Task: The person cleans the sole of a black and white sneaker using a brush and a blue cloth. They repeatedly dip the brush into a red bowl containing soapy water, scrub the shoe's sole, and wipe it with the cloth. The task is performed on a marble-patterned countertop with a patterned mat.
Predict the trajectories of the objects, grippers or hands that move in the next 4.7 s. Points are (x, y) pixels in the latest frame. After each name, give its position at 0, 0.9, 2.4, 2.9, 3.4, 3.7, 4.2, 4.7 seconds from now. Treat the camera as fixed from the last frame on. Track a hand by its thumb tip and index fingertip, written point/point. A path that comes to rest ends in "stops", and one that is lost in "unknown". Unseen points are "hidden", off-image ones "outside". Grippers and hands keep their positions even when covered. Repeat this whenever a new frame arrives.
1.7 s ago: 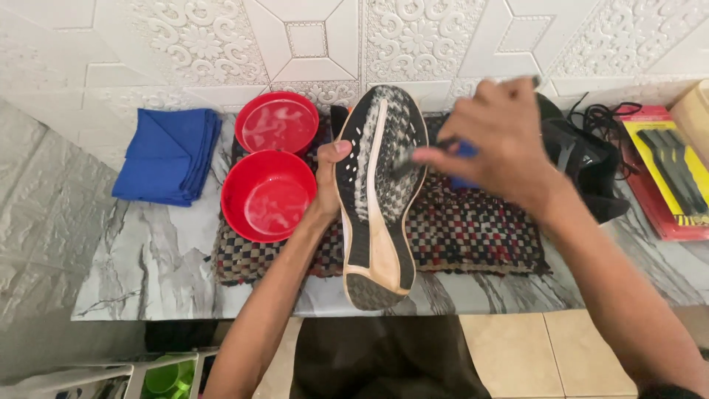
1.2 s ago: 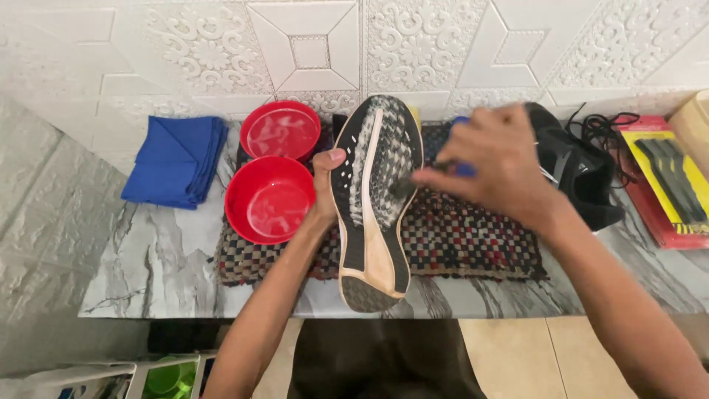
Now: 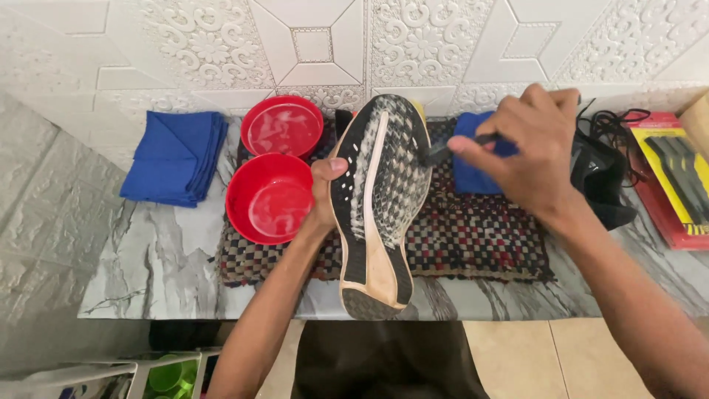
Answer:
small black scrub brush: (485, 139) (459, 164) (470, 80) (480, 76) (426, 133) (413, 147) (414, 177) (431, 156)
left hand: (337, 168)/(369, 136) (345, 165)/(374, 122) (350, 167)/(381, 114) (346, 165)/(373, 112) (345, 164)/(376, 115) (347, 158)/(373, 110) (342, 159)/(371, 111) (341, 155)/(366, 109)
right hand: (441, 159)/(478, 157) (429, 168)/(459, 155) (428, 99)/(460, 106) (433, 103)/(460, 102) (394, 165)/(426, 140) (384, 180)/(413, 154) (391, 191)/(411, 165) (399, 179)/(432, 155)

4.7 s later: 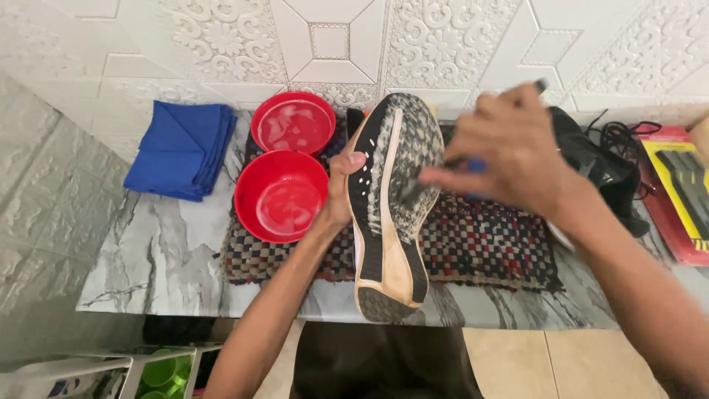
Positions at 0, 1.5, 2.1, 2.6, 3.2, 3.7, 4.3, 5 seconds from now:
small black scrub brush: (456, 160) (436, 168) (457, 199) (448, 221) (463, 201) (469, 127) (447, 161) (485, 134)
right hand: (423, 182)/(457, 158) (403, 184)/(433, 160) (419, 199)/(454, 184) (424, 215)/(451, 198) (430, 195)/(458, 182) (439, 125)/(467, 116) (414, 167)/(444, 148) (436, 158)/(465, 152)

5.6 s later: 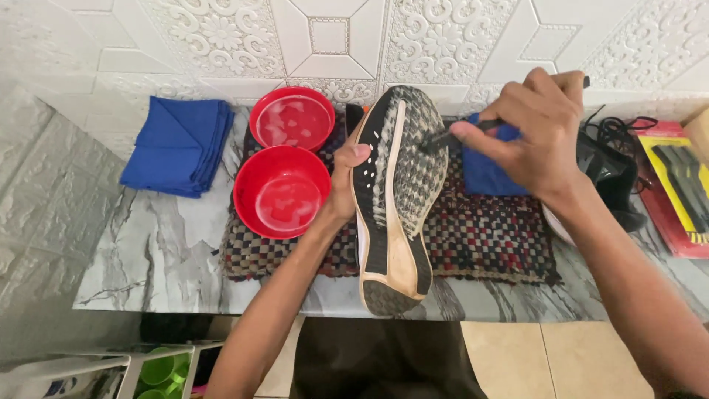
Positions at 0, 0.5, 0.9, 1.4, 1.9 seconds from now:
small black scrub brush: (493, 123) (447, 150) (478, 157) (498, 127) (470, 128)
right hand: (443, 147)/(472, 145) (407, 171)/(442, 152) (435, 170)/(467, 163) (449, 146)/(479, 146) (433, 135)/(468, 129)

